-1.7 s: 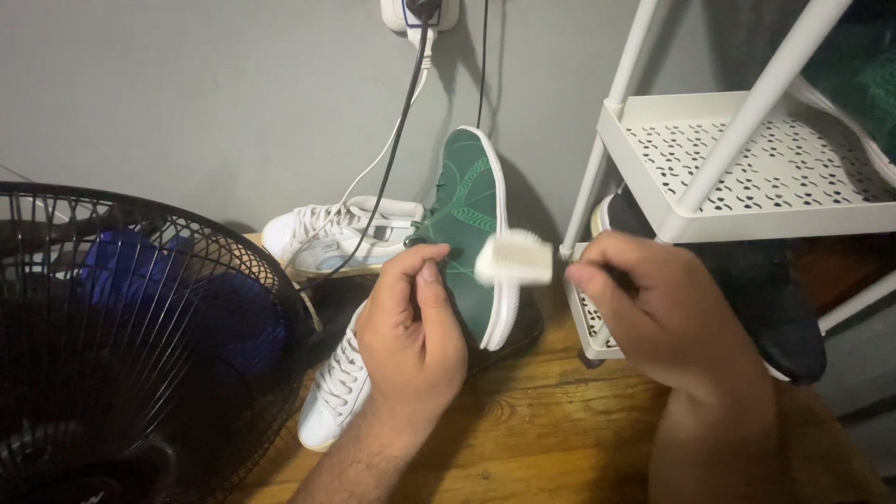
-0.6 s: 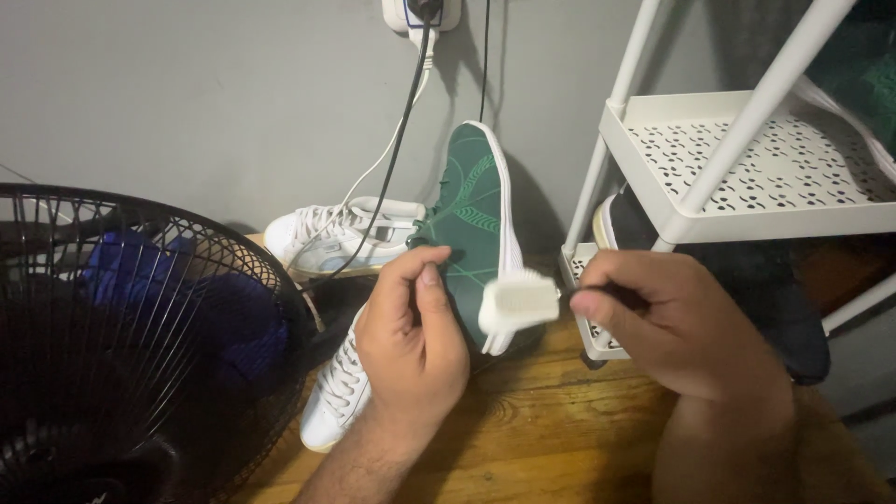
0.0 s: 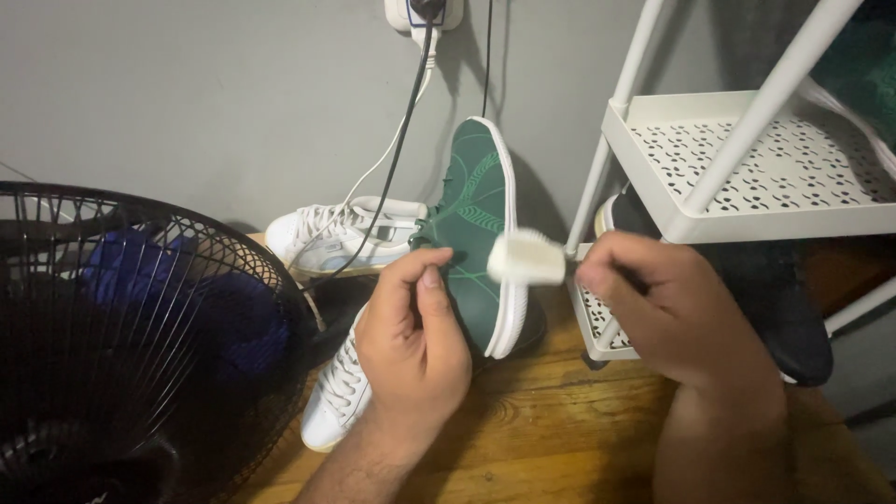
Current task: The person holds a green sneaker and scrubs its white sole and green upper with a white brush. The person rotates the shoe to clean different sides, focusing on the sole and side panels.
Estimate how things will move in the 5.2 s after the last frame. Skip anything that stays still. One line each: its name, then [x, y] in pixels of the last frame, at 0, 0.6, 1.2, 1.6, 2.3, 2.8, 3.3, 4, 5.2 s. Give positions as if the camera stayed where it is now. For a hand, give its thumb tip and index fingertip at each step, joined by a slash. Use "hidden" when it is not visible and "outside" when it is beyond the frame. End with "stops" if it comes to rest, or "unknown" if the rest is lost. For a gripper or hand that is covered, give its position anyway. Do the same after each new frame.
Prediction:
green sneaker with white sole: [476, 227] [487, 224] [518, 212] [510, 242] [474, 249] [487, 267] [493, 278] stops
white shoe brush with black handle: [533, 260] [564, 214] [590, 162] [603, 168] [597, 173] [537, 292] [539, 264] [540, 339] [530, 298]
left hand: [426, 277]/[443, 252] [428, 291]/[449, 264] [514, 300]/[452, 202] [474, 274]/[390, 198] [520, 316]/[455, 215] [513, 331]/[487, 222] [515, 320]/[489, 230] [488, 272]/[484, 230] [487, 274]/[480, 230]
right hand: [587, 269]/[596, 304] [606, 230]/[602, 286] [523, 301]/[537, 251] [557, 326]/[591, 269] [526, 358]/[541, 257] [580, 290]/[608, 314] [593, 281]/[600, 284] [586, 323]/[606, 331] [582, 299]/[598, 304]

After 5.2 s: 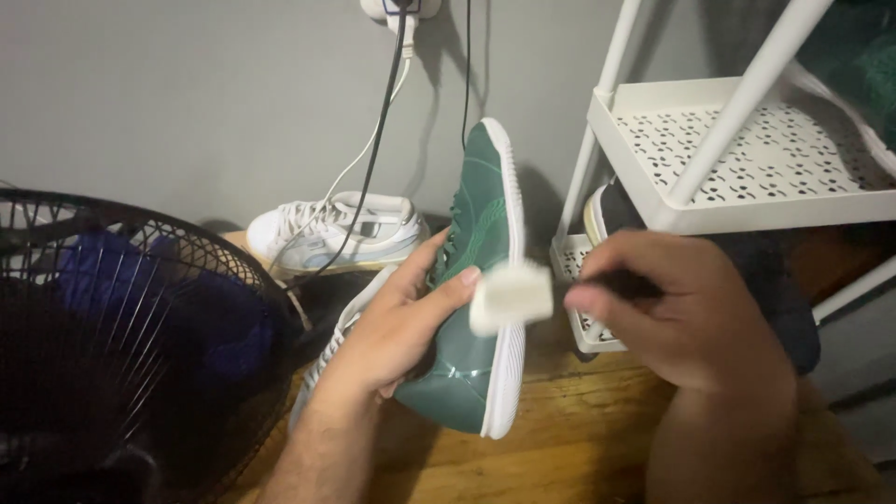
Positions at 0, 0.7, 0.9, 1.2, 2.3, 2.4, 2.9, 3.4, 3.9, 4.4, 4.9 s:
green sneaker with white sole: [479, 277] [485, 292] [490, 291] [493, 292] [496, 301] [499, 311] [490, 322] [488, 332] [486, 319] [480, 299] [474, 280]
white shoe brush with black handle: [518, 297] [536, 265] [547, 227] [553, 225] [572, 236] [597, 185] [596, 190] [613, 174] [580, 216] [548, 240] [529, 265]
left hand: [474, 273]/[468, 227] [482, 301]/[479, 237] [484, 303]/[479, 238] [484, 308]/[480, 239] [484, 340]/[490, 248] [483, 352]/[490, 258] [460, 358]/[481, 271] [449, 377]/[479, 276] [458, 357]/[478, 268] [467, 328]/[475, 247] [470, 292]/[465, 227]
right hand: [570, 298]/[587, 303] [586, 276]/[605, 275] [598, 254]/[619, 260] [613, 245]/[627, 249] [624, 254]/[635, 254] [656, 218]/[666, 218] [657, 228]/[659, 219] [675, 227]/[671, 213] [648, 259]/[646, 234] [619, 281]/[611, 252] [604, 292]/[592, 272]

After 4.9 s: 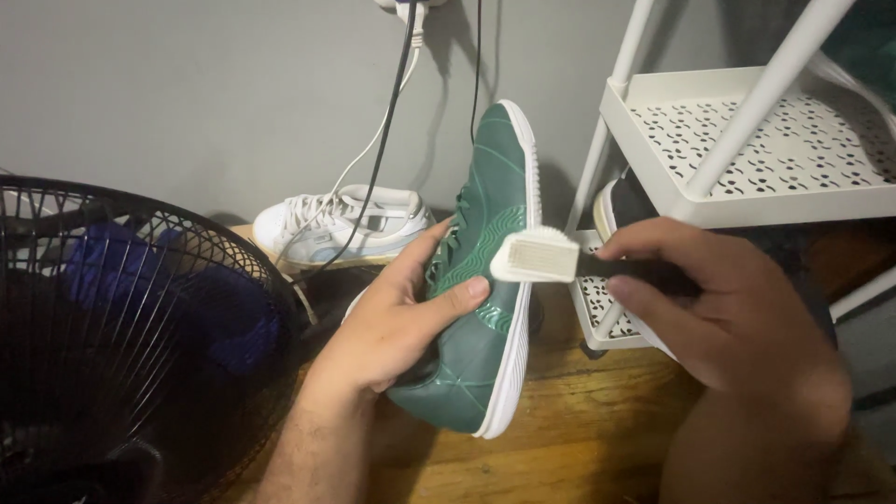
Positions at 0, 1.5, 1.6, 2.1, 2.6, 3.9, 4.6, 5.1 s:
green sneaker with white sole: [486, 273] [483, 276] [484, 278] [491, 278] [487, 273] [471, 257] stops
white shoe brush with black handle: [542, 258] [554, 246] [566, 186] [560, 250] [545, 251] [535, 306] [538, 246] [533, 317]
left hand: [482, 285]/[476, 219] [468, 275]/[480, 224] [466, 272]/[480, 225] [476, 285]/[482, 225] [473, 278]/[480, 224] [456, 254]/[447, 207] [457, 255]/[456, 210] [460, 255]/[446, 206]
right hand: [619, 285]/[607, 265] [622, 275]/[595, 250] [627, 233]/[609, 218] [626, 271]/[611, 245] [615, 282]/[602, 252] [600, 311]/[579, 300] [607, 274]/[581, 249] [598, 317]/[580, 304]

